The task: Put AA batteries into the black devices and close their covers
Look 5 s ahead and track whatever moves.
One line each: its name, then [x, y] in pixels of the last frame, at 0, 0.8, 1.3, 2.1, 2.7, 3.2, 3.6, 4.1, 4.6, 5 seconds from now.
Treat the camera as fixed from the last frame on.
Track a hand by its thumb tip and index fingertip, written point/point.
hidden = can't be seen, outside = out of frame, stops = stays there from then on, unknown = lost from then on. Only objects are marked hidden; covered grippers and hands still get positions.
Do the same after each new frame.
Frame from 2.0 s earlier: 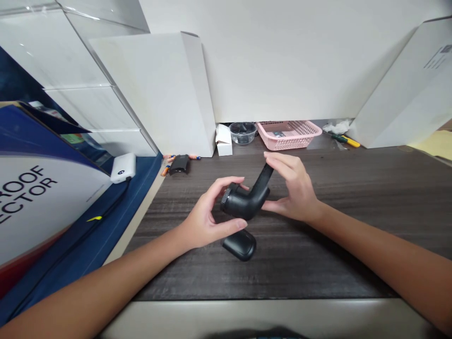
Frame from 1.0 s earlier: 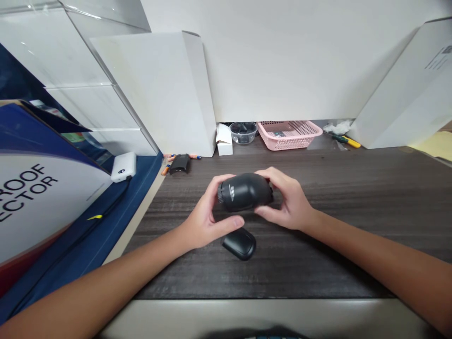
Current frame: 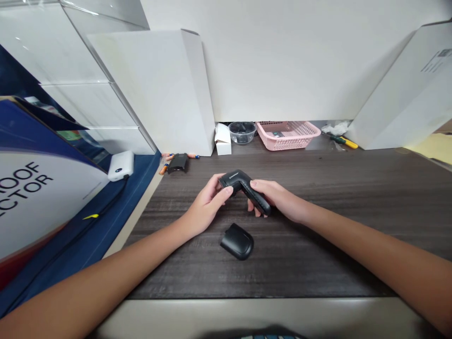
black handheld lint remover: [244, 186] [245, 189] [246, 188] [251, 199] [246, 190] [248, 194] [244, 199] [243, 196] [245, 191] [245, 195]
left hand: [234, 187]/[235, 179] [238, 197]/[232, 172] [240, 199]/[233, 172] [249, 215]/[244, 207] [246, 211]/[242, 197] [249, 226]/[243, 198] [245, 217]/[239, 183] [242, 202]/[243, 191] [234, 217]/[246, 200] [250, 228]/[247, 203]
right hand: [248, 183]/[247, 199] [250, 192]/[240, 198] [249, 194]/[242, 195] [258, 190]/[254, 171] [252, 197]/[248, 169] [246, 212]/[249, 169] [245, 219]/[241, 182] [251, 210]/[240, 192] [251, 204]/[242, 191] [252, 202]/[244, 176]

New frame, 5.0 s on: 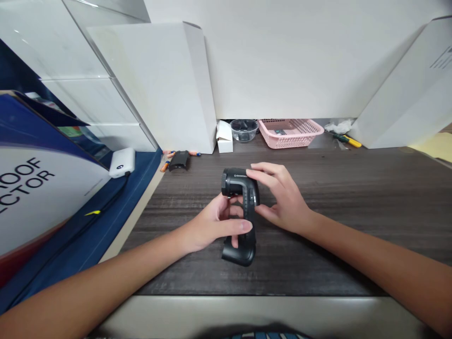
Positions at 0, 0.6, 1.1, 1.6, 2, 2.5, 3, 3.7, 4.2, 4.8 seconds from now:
black handheld lint remover: [247, 193] [246, 187] [244, 186] [246, 183] [245, 181] [222, 163] [221, 163] [238, 177] [213, 166] [215, 171]
black battery cover: [238, 253] [238, 253] [238, 253] [238, 253] [238, 253] [238, 247] [256, 189] [260, 196] [257, 184] [257, 184]
orange AA battery: hidden hidden hidden hidden hidden [233, 177] [235, 178] [248, 191] [241, 186] [241, 186]
orange AA battery: hidden hidden hidden hidden hidden [229, 179] [231, 180] [242, 192] [215, 180] [214, 187]
left hand: [253, 227]/[249, 201] [250, 221]/[246, 198] [247, 217]/[244, 198] [251, 213]/[250, 199] [248, 205]/[250, 198] [227, 174]/[238, 174] [231, 178]/[235, 171] [239, 187]/[251, 192] [217, 174]/[226, 173] [220, 176]/[222, 177]
right hand: [254, 200]/[247, 174] [253, 206]/[250, 165] [248, 208]/[248, 167] [253, 190]/[248, 168] [252, 185]/[248, 171] [241, 275]/[237, 234] [255, 197]/[260, 188] [251, 202]/[244, 196] [252, 190]/[249, 179] [252, 189]/[251, 181]

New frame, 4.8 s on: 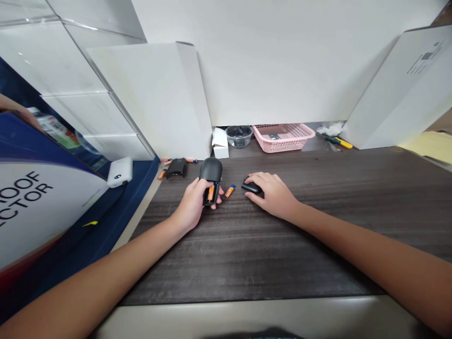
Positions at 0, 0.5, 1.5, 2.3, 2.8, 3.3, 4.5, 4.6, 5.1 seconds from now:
black handheld lint remover: [210, 177] [215, 178] [208, 170] [225, 175] [223, 179] [241, 194] [241, 203] [239, 206] [238, 193]
black battery cover: [252, 188] [254, 187] [249, 205] [238, 193] [231, 198] [242, 220] [245, 232] [242, 235] hidden
orange AA battery: [210, 193] [217, 195] [220, 169] stops
left hand: [215, 182]/[218, 183] [217, 189]/[222, 185] [223, 182]/[223, 175] [237, 197]/[235, 184] [229, 188]/[234, 185] [243, 217]/[252, 212] [230, 197]/[239, 188] [231, 194]/[237, 187] [232, 197]/[227, 180]
right hand: [248, 193]/[247, 186] [250, 191]/[248, 185] [250, 211]/[243, 198] [239, 197]/[241, 190] [233, 214]/[232, 187] [240, 242]/[233, 180] [244, 257]/[231, 191] [244, 258]/[229, 191] [236, 218]/[230, 190]

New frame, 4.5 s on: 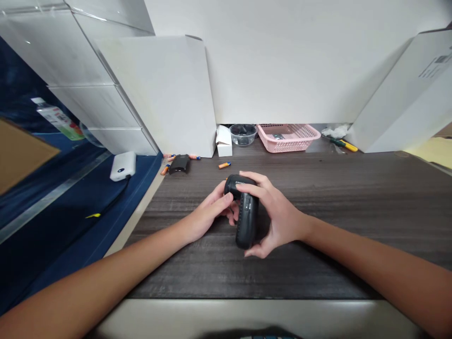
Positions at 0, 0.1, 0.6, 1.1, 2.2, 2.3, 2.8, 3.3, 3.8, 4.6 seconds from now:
black handheld lint remover: [245, 202] [243, 204] [242, 191] [245, 189] [244, 214] [244, 214] [250, 208] [248, 211] [247, 210] [260, 200]
black battery cover: [248, 231] [245, 233] hidden hidden hidden hidden [271, 174] [275, 177] [271, 179] [280, 188]
left hand: [234, 195]/[243, 186] [235, 192]/[241, 185] [236, 195]/[231, 177] [237, 199]/[231, 179] [242, 242]/[239, 181] [241, 241]/[240, 182] [237, 242]/[236, 183] [225, 244]/[230, 185] [229, 247]/[232, 186] [246, 233]/[251, 210]
right hand: [246, 256]/[236, 188] [246, 257]/[234, 189] [240, 216]/[234, 188] [246, 200]/[239, 191] [250, 228]/[251, 191] [253, 219]/[249, 201] [254, 210]/[280, 160] [249, 238]/[289, 156] [247, 239]/[286, 162] [257, 229]/[269, 164]

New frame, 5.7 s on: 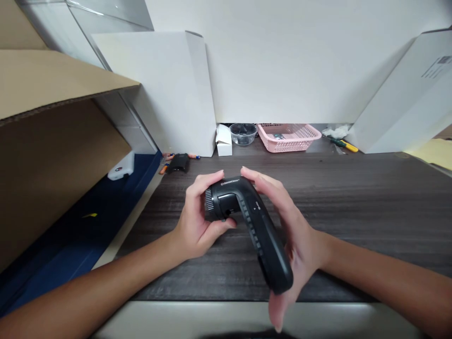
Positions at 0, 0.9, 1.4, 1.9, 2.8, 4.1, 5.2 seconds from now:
black handheld lint remover: [249, 212] [248, 215] [252, 190] [250, 195] [249, 195] [245, 194] [249, 194]
black battery cover: [277, 261] [275, 248] [258, 223] [255, 231] hidden [223, 201] [219, 199]
left hand: [238, 229]/[221, 174] [236, 219]/[227, 170] [252, 229]/[257, 217] [255, 236]/[253, 224] [252, 229]/[239, 221] [219, 191]/[223, 189] [215, 199]/[222, 183]
right hand: outside/[262, 184] [260, 333]/[250, 168] [240, 253]/[254, 169] [239, 257]/[252, 179] [253, 200]/[250, 171] [255, 200]/[257, 171] [260, 206]/[267, 167]

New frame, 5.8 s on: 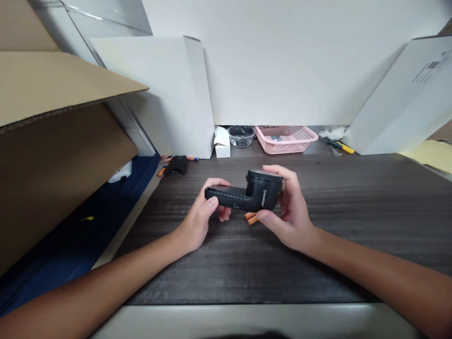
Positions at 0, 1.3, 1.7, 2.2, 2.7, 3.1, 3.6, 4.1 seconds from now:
black handheld lint remover: [250, 197] [237, 195] [235, 195] [235, 194] [238, 194] [241, 197] [239, 190] [239, 190]
black battery cover: [221, 201] [229, 227] [225, 225] [225, 217] [230, 209] [230, 201] [229, 208] [227, 215]
left hand: [217, 196]/[229, 189] [238, 206]/[249, 206] [228, 195]/[241, 209] [223, 189]/[242, 211] [224, 193]/[242, 218] [227, 198]/[242, 226] [226, 193]/[245, 207] [235, 207]/[243, 201]
right hand: [252, 216]/[266, 170] [246, 202]/[248, 170] [246, 204]/[248, 174] [245, 199]/[246, 182] [248, 193]/[249, 192] [250, 191]/[261, 199] [251, 189]/[252, 176] [249, 196]/[253, 169]

